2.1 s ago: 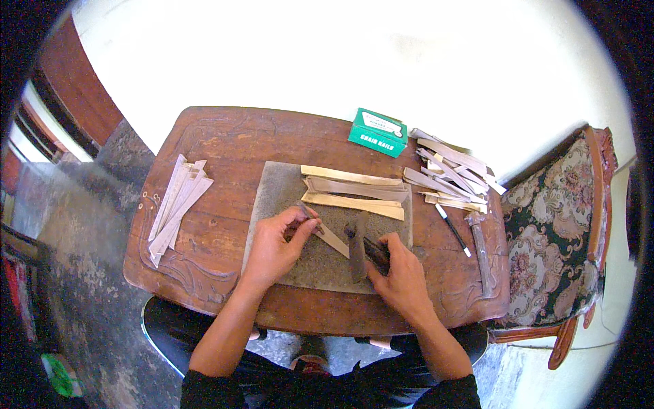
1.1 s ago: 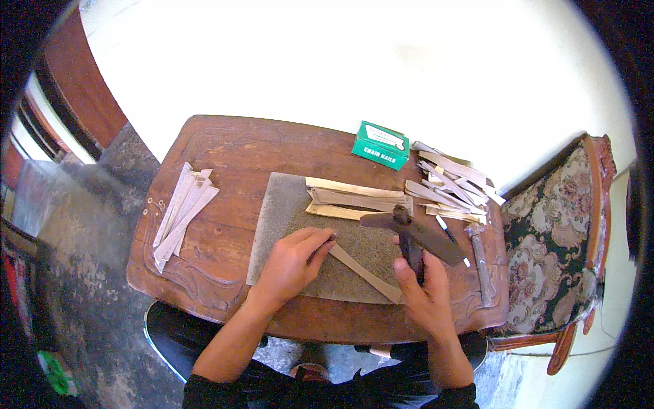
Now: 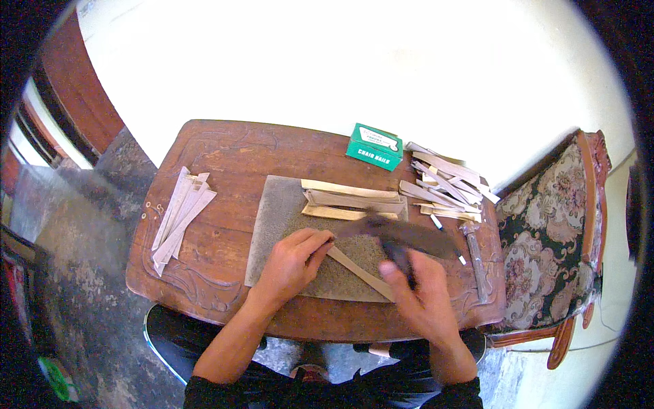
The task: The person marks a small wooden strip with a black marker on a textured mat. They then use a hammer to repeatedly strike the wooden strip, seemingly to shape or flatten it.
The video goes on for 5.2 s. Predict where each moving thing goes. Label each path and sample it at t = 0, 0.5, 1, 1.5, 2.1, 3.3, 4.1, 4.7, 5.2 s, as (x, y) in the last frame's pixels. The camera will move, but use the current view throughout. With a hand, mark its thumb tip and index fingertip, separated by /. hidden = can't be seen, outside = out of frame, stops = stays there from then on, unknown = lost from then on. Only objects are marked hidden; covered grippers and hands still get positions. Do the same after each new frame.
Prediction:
dark metal hammer: (396, 241) (388, 237) (404, 241) (378, 258) (365, 261) (400, 255) (388, 247) (410, 246) (408, 242)
small metal punch: (331, 239) (330, 239) (327, 239) (321, 234) (313, 232) (329, 241) stops
right hand: (384, 266)/(385, 258) (383, 261)/(386, 256) (382, 265)/(382, 253) (370, 271)/(385, 252) (364, 273)/(379, 258) (382, 276)/(383, 252) (379, 272)/(379, 252) (389, 272)/(390, 249) (386, 271)/(388, 250)

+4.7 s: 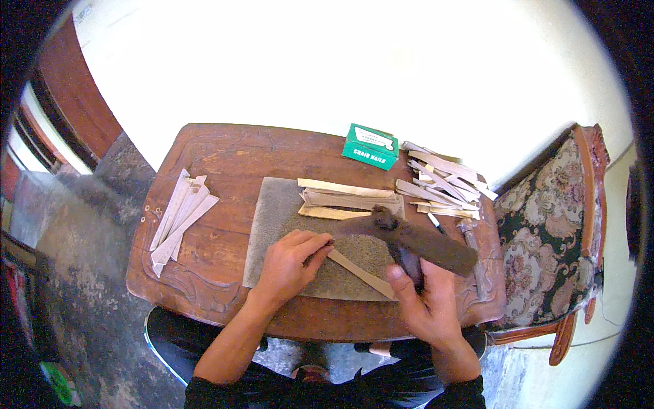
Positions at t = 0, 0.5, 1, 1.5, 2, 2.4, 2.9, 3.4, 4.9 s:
dark metal hammer: (407, 244) (405, 241) (386, 252) (367, 261) (367, 260) (365, 262) (402, 245) (387, 245) (392, 244)
small metal punch: (330, 241) (330, 242) (330, 242) (316, 236) (316, 235) (322, 238) (332, 245) stops
right hand: (386, 271)/(387, 247) (383, 269)/(385, 248) (377, 271)/(384, 243) (365, 272)/(381, 253) (365, 272)/(380, 254) (367, 271)/(379, 253) (390, 271)/(391, 251) (381, 270)/(389, 265) (384, 269)/(386, 254)

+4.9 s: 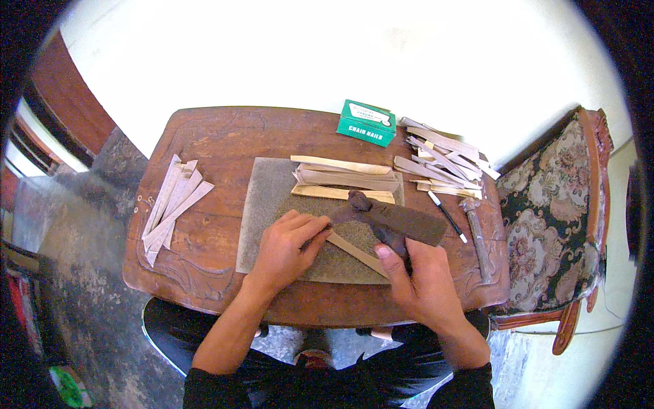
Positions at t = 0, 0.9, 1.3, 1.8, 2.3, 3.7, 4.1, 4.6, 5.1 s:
dark metal hammer: (387, 223) (370, 239) (368, 238) (396, 231) (390, 230) (396, 227) (407, 233) (368, 255) (363, 253)
small metal punch: (329, 226) (310, 216) (313, 216) (331, 227) (331, 227) (332, 228) (326, 225) (311, 211) (314, 215)
right hand: (379, 250)/(382, 234) (367, 258)/(384, 231) (367, 255)/(383, 230) (384, 259)/(386, 232) (379, 259)/(385, 242) (386, 253)/(390, 238) (388, 250)/(397, 232) (375, 267)/(383, 246) (372, 267)/(379, 246)

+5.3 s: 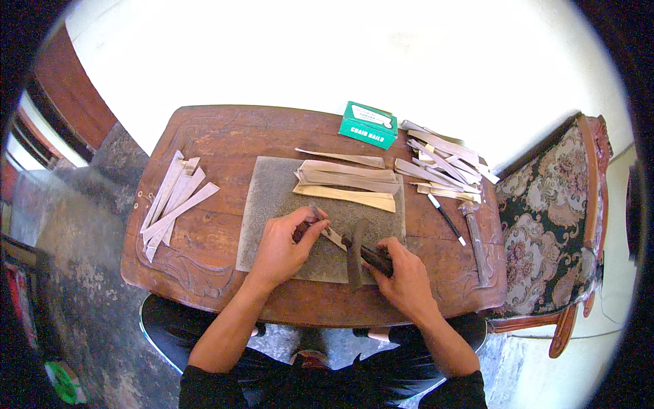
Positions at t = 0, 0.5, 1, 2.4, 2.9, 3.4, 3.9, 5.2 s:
dark metal hammer: (364, 254) (398, 231) (392, 243) (416, 226) (394, 237) (373, 244) (371, 246) (401, 240)
small metal punch: (317, 215) (332, 224) (333, 229) hidden (337, 228) (314, 215) (315, 215) (337, 232)
left hand: (324, 224)/(322, 220) (328, 234)/(329, 223) (332, 238)/(331, 226) unknown
right hand: (373, 268)/(379, 248) (388, 259)/(393, 242) (378, 269)/(386, 242) (393, 258)/(399, 234) (385, 259)/(392, 229) (370, 259)/(387, 236) (366, 259)/(385, 238) (390, 265)/(392, 239)

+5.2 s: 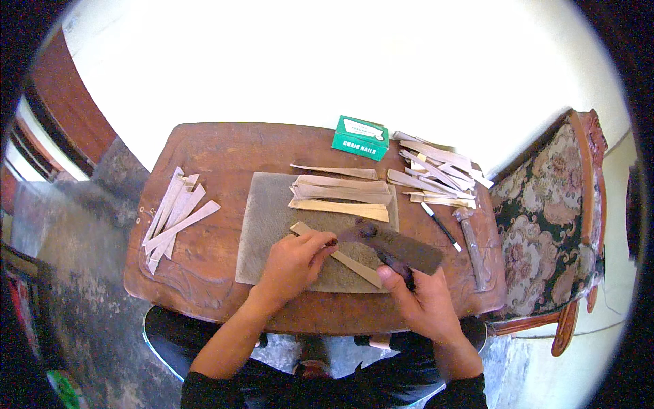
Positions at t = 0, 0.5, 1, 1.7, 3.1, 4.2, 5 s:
dark metal hammer: (391, 248) (391, 244) (401, 236) (394, 240) (367, 253) (393, 243) (407, 244)
right hand: (382, 273)/(383, 248) (381, 269)/(384, 250) (387, 259)/(389, 249) (383, 265)/(383, 246) (366, 268)/(381, 246) (383, 270)/(389, 252) (393, 269)/(395, 251)

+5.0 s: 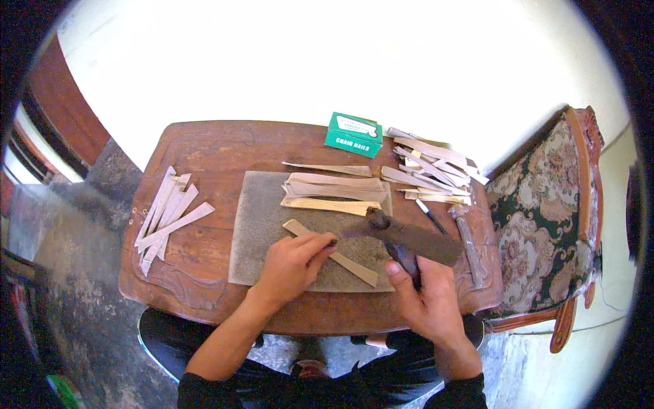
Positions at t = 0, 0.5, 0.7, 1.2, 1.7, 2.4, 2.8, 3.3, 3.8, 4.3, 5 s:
dark metal hammer: (402, 242) (403, 240) (389, 241) (403, 244) (368, 251) (369, 252) (373, 246) (390, 255) (393, 254) (415, 246) (414, 247)
small metal punch: (333, 242) (334, 243) (334, 243) (330, 241) (318, 233) (325, 238) (333, 245) stops
left hand: (331, 252)/(331, 237) (330, 252)/(331, 240) (331, 251)/(331, 240) (328, 251)/(328, 237) (325, 245)/(322, 240) (327, 249)/(326, 241) (331, 253)/(331, 244) (332, 255)/(329, 249) (333, 257)/(330, 251) (333, 256)/(335, 246) (334, 256)/(337, 245)
right hand: (388, 268)/(390, 250) (387, 266)/(390, 245) (382, 266)/(386, 249) (381, 261)/(391, 235) (363, 269)/(377, 244) (363, 269)/(378, 243) (369, 263)/(380, 242) (378, 277)/(381, 248) (381, 279)/(383, 253) (391, 274)/(394, 252) (395, 276)/(395, 255)

